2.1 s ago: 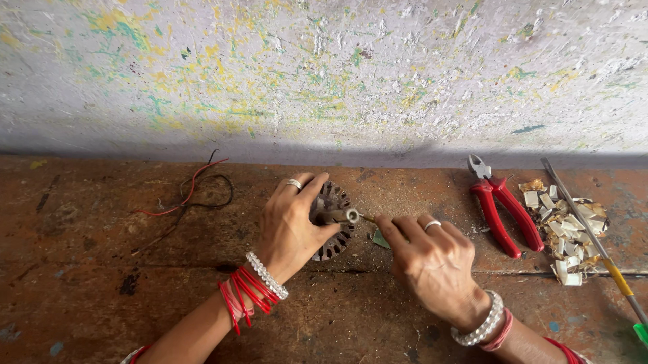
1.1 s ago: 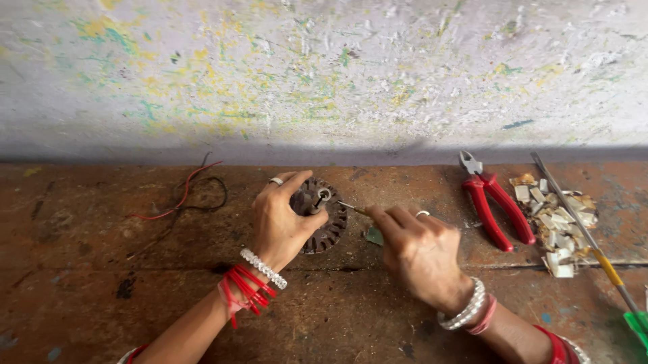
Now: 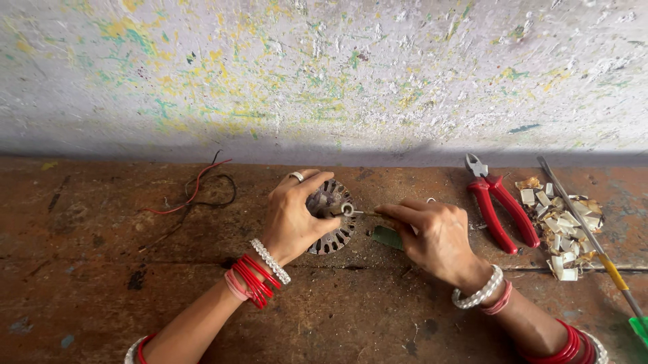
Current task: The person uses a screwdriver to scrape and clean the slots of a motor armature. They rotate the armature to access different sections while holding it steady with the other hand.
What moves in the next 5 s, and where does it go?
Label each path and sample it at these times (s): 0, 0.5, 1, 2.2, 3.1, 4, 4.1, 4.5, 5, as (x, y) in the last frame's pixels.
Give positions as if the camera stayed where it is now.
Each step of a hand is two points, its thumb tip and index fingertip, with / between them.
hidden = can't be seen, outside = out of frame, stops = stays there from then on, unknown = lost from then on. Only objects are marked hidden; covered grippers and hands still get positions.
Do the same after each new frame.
left hand: (337, 217)/(328, 175) (342, 219)/(331, 174) (339, 213)/(330, 174) (341, 218)/(332, 173) (345, 219)/(342, 178) (341, 222)/(335, 177) stops
right hand: (394, 218)/(376, 208) (393, 220)/(382, 214) (408, 231)/(388, 215) (413, 232)/(393, 214) (412, 222)/(383, 217) (416, 224)/(379, 211) (411, 234)/(385, 212) (418, 225)/(383, 213) (411, 239)/(389, 216)

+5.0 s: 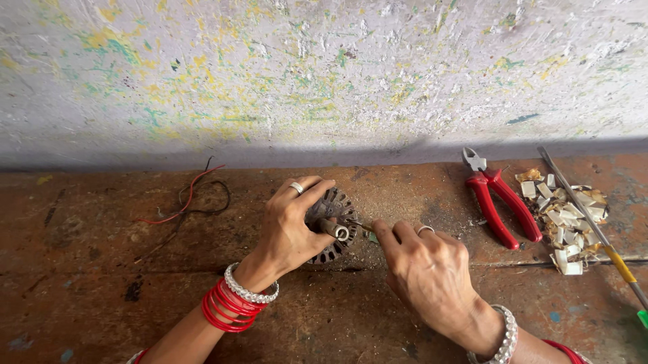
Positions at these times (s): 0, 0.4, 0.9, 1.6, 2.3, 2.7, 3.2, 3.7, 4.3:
right hand: (405, 243)/(381, 219) (406, 231)/(372, 221) (404, 224)/(380, 213) (390, 228)/(373, 218) (409, 237)/(379, 216) (399, 226)/(369, 216) (399, 230)/(374, 221) (410, 242)/(379, 216) (383, 227)/(370, 218)

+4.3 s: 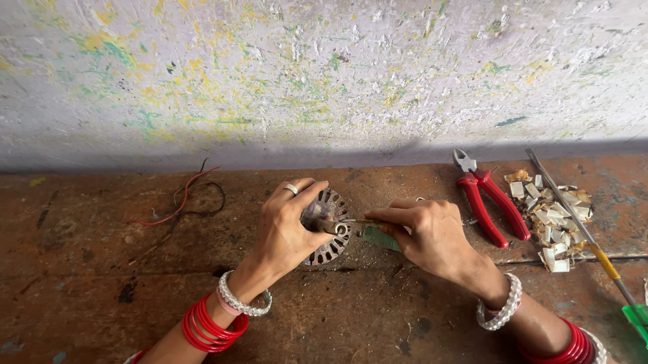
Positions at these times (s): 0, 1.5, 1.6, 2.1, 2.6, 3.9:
left hand: (331, 226)/(322, 184) (322, 210)/(308, 173) (323, 214)/(309, 176) (325, 220)/(312, 179) (328, 218)/(312, 177) (321, 211)/(303, 177)
right hand: (381, 225)/(368, 216) (386, 228)/(374, 216) (386, 230)/(374, 217) (379, 226)/(371, 219) (392, 235)/(369, 215) (377, 226)/(370, 211)

